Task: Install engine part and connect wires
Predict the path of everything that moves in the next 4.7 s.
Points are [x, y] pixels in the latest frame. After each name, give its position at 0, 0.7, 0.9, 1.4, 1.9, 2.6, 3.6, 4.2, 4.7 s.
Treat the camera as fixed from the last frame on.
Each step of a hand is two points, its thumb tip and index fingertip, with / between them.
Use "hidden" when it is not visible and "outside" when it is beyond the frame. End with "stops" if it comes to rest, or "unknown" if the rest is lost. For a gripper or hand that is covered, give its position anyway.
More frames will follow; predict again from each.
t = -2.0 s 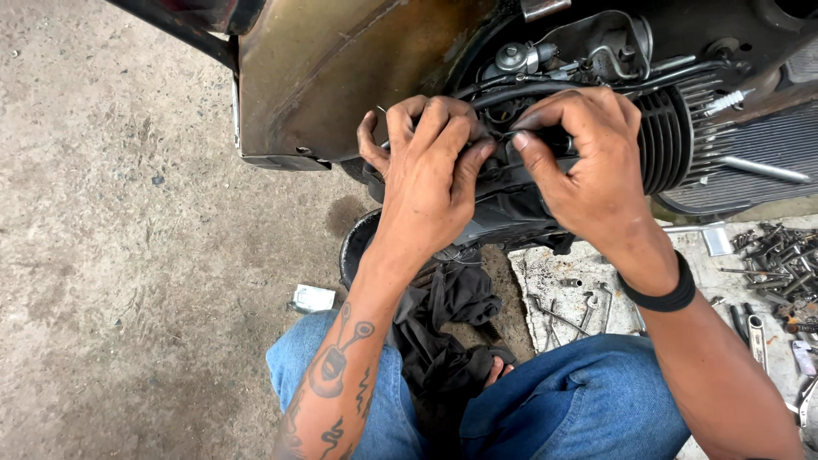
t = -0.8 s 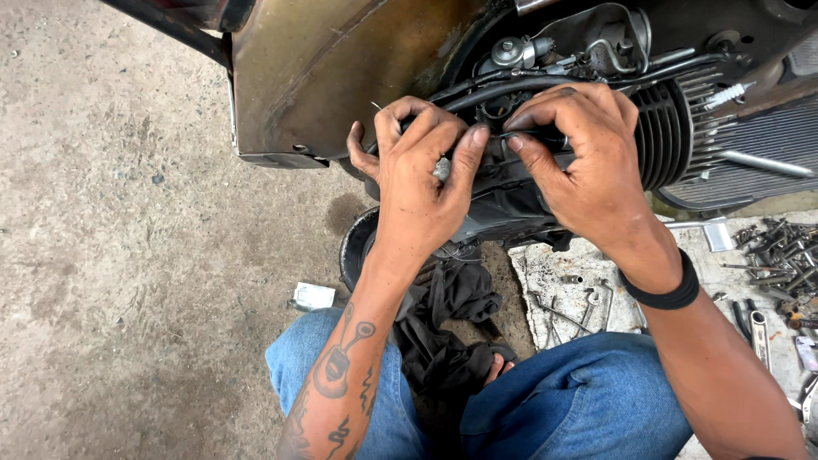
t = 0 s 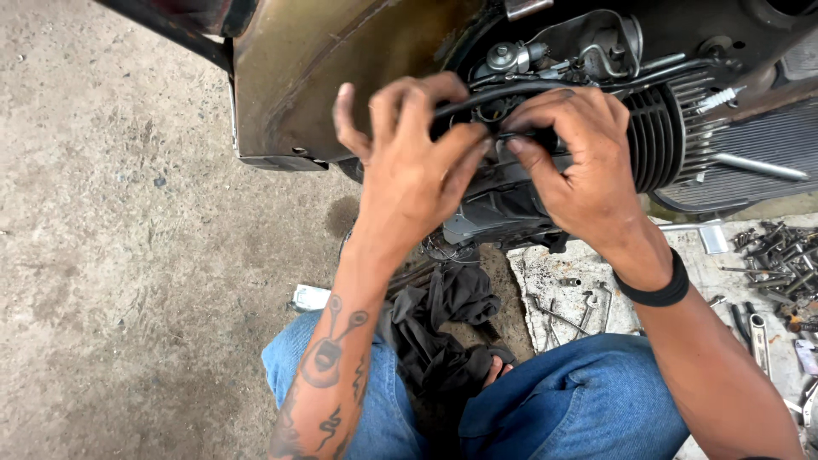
left hand: [489, 140]/[480, 133] [489, 134]/[473, 173] [489, 124]/[464, 130] [476, 113]/[464, 143] [486, 128]/[475, 168] [491, 141]/[490, 141] [485, 130]/[485, 133] [486, 134]/[476, 154] [484, 138]/[474, 145]

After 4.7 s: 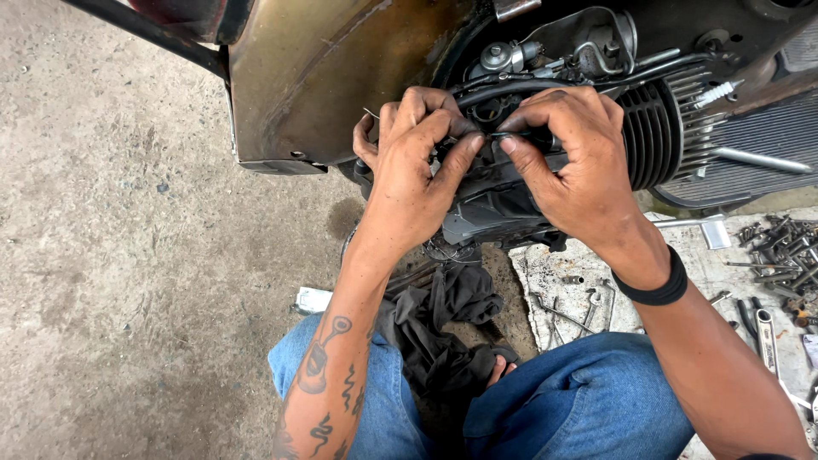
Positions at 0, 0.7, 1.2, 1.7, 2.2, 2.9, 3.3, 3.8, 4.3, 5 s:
left hand: [477, 139]/[467, 146] [469, 135]/[465, 144] [469, 134]/[464, 147] [466, 140]/[465, 147] [465, 139]/[457, 147] [471, 140]/[465, 146] [468, 138]/[470, 144] [468, 141]/[481, 122] [470, 141]/[472, 147] [471, 143]/[459, 156]
right hand: [508, 138]/[509, 133] [488, 148]/[505, 153] [501, 151]/[515, 141] [498, 134]/[511, 151] [501, 141]/[504, 146] [487, 135]/[497, 141] [494, 135]/[497, 142] [495, 142]/[495, 141] [497, 143]/[495, 142] [481, 136]/[492, 134]

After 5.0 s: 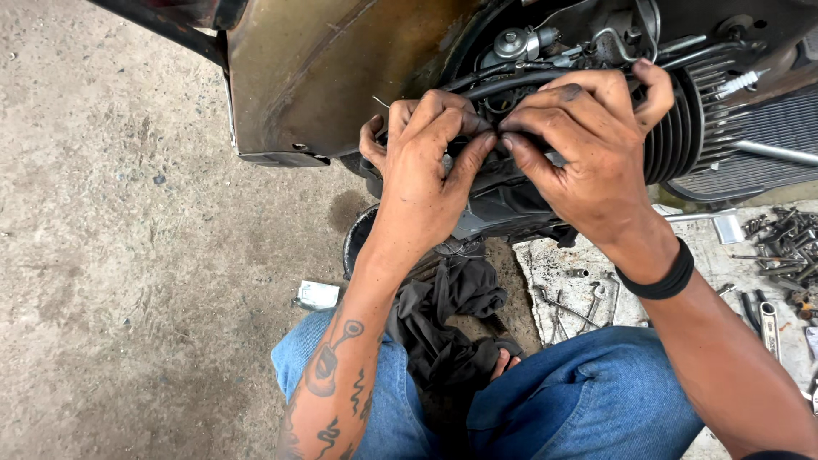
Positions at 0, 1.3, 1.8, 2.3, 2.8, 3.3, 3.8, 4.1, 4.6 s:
thin green wire: [502, 132] [515, 131] [520, 131] [515, 130] [510, 135] [503, 138] [508, 139] [515, 140] [521, 133]
left hand: [489, 137]/[475, 150] [492, 147]/[494, 152] [485, 128]/[484, 138] [490, 140]/[476, 140] [490, 143]/[485, 147] [486, 148]/[490, 146] [488, 130]/[498, 136] [492, 152]/[499, 142] [493, 126]/[500, 135]
right hand: [500, 129]/[510, 126] [516, 133]/[524, 125] [517, 132]/[519, 126] [516, 132]/[519, 124] [511, 136]/[518, 133] [509, 143]/[512, 135] [511, 143]/[513, 136] [510, 154]/[518, 132] [517, 139]/[526, 127]

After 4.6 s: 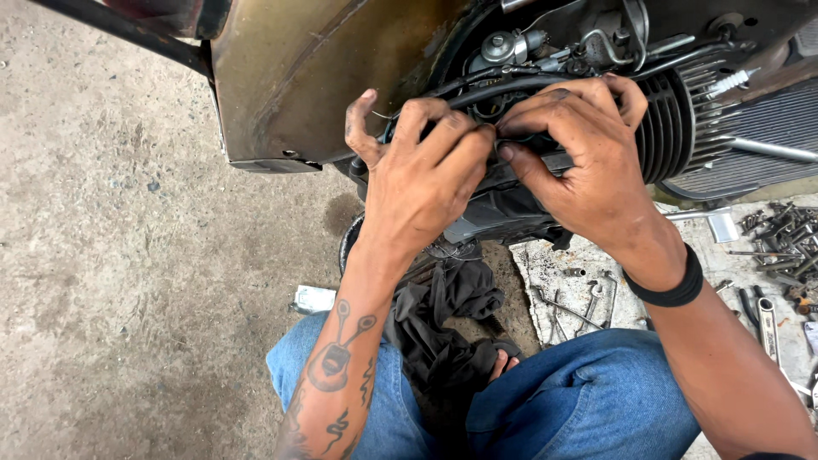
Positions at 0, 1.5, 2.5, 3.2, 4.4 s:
left hand: [475, 135]/[482, 144] [480, 140]/[476, 145] [483, 164]/[482, 148] [466, 126]/[475, 124] [475, 144]/[480, 138]

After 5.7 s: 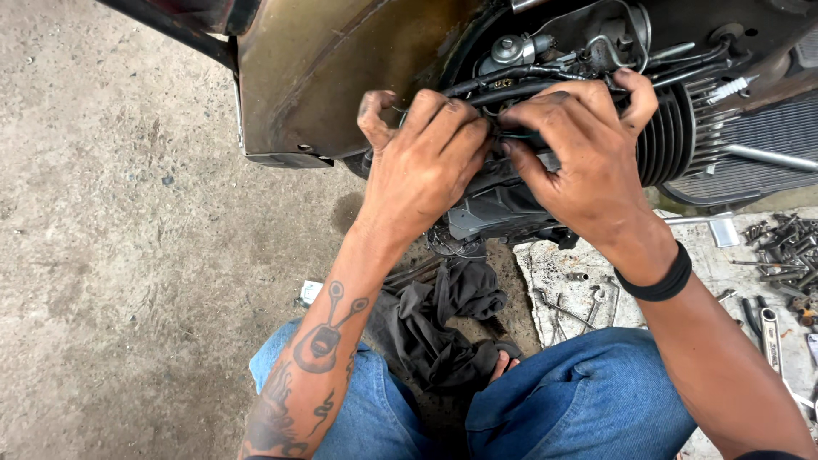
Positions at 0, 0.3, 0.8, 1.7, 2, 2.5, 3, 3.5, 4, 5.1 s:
dark grey rag: [440, 319] [440, 319] [440, 319] [443, 322] [437, 307] [462, 303] [449, 313] [435, 317] [451, 323] [429, 308]
thin green wire: [507, 134] [499, 137] [495, 137] [525, 135] stops
left hand: [479, 131]/[481, 129] [474, 126]/[481, 128] [479, 133]/[470, 139] [406, 282]/[399, 292] [455, 298]/[452, 311] [442, 279]/[454, 295] [453, 288]/[454, 288] [428, 282]/[433, 302] [435, 284]/[442, 317] [377, 183]/[376, 174]
right hand: [505, 136]/[512, 118] [504, 115]/[508, 128] [500, 123]/[503, 128] [465, 333]/[476, 291] [471, 301]/[471, 288] [485, 275]/[489, 259] [469, 277]/[477, 281] [446, 298]/[459, 308] [461, 284]/[471, 305] [454, 265]/[453, 246]

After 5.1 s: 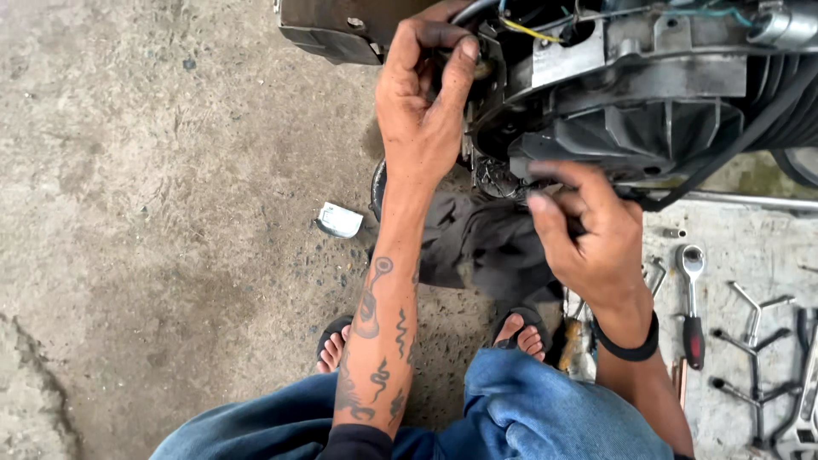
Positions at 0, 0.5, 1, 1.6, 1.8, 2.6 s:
dark grey rag: [488, 245] [469, 230] [477, 217] [612, 262] [675, 314] [541, 305]
left hand: [467, 51]/[465, 40] [475, 40]/[481, 13] [483, 21]/[495, 7] [697, 109]/outside [742, 275]/[673, 271] [574, 264]/[565, 292]
right hand: [534, 196]/[536, 171] [495, 60]/[495, 17] [496, 85]/[507, 26] [700, 151]/[772, 56] outside [650, 254]/[638, 258]

